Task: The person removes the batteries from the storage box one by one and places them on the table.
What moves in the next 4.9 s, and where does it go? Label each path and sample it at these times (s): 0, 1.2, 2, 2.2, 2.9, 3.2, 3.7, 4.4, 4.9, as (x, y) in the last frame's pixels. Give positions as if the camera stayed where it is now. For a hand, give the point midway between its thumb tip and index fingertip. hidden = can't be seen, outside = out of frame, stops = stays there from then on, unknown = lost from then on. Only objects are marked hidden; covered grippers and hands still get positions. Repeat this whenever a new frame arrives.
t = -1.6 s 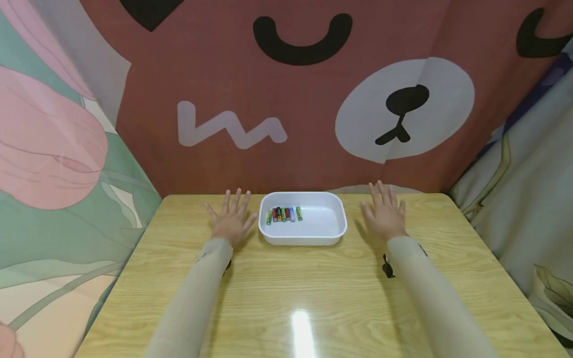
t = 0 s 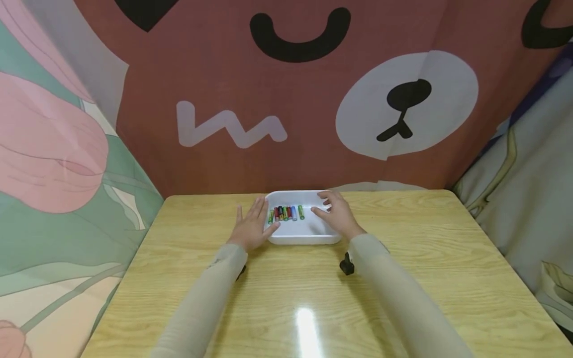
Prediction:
right hand: (317, 201) (305, 210) stops

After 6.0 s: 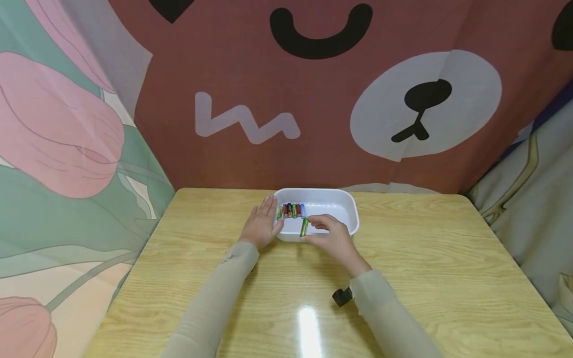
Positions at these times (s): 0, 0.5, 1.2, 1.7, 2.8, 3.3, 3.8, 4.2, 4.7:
green battery: (304, 228) (294, 240) (283, 252) (280, 257) (277, 260) stops
right hand: (307, 229) (297, 241) (284, 253) (281, 258) (278, 262) stops

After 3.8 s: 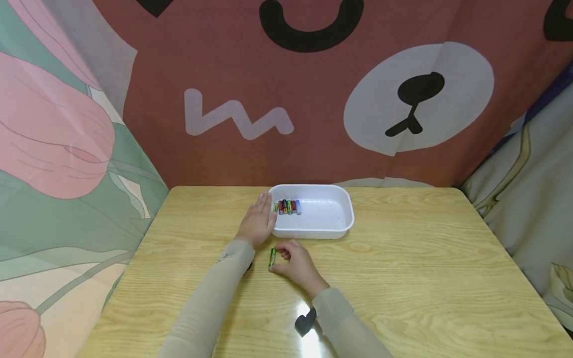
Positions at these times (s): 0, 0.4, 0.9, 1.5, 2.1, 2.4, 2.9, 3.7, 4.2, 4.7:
right hand: (273, 260) (273, 259) (273, 259) (279, 251) (286, 244) (291, 236) (296, 221) (304, 208) (303, 204) (301, 203)

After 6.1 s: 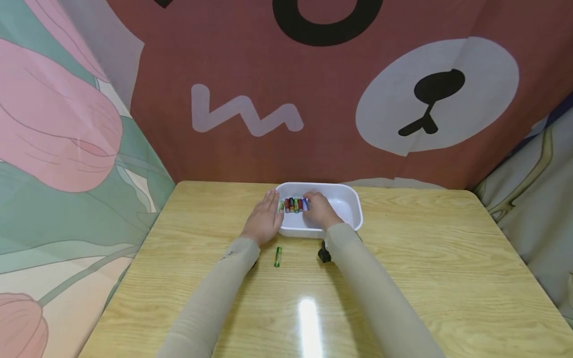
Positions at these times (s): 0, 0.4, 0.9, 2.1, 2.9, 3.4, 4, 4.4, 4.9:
light blue battery: (305, 204) (305, 204) (305, 205) (304, 205) (303, 202) (305, 204) (305, 207) (305, 211) (301, 221)
right hand: (307, 205) (307, 205) (308, 207) (304, 208) (305, 203) (305, 204) (306, 208) (306, 212) (303, 221)

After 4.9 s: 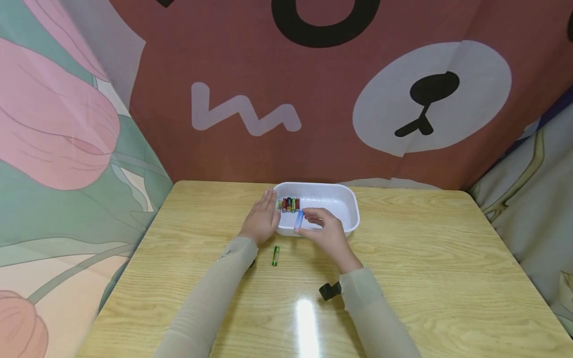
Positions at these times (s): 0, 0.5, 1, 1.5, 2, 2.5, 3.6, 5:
light blue battery: (299, 220) (301, 227) (295, 239) (294, 243) (289, 249) (284, 254) stops
right hand: (301, 220) (303, 228) (297, 239) (294, 244) (289, 249) (286, 255) stops

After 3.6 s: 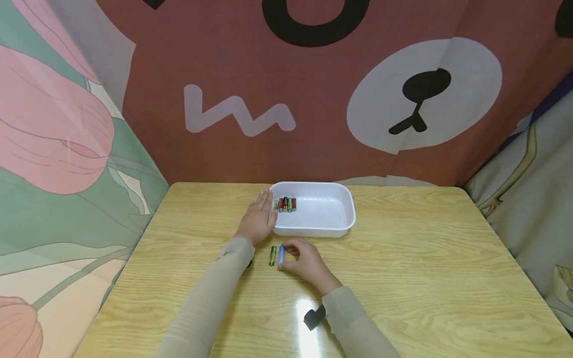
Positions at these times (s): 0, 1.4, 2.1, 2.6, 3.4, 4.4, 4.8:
right hand: (282, 257) (280, 257) (283, 251) (289, 245) (299, 227) (298, 210) (297, 207)

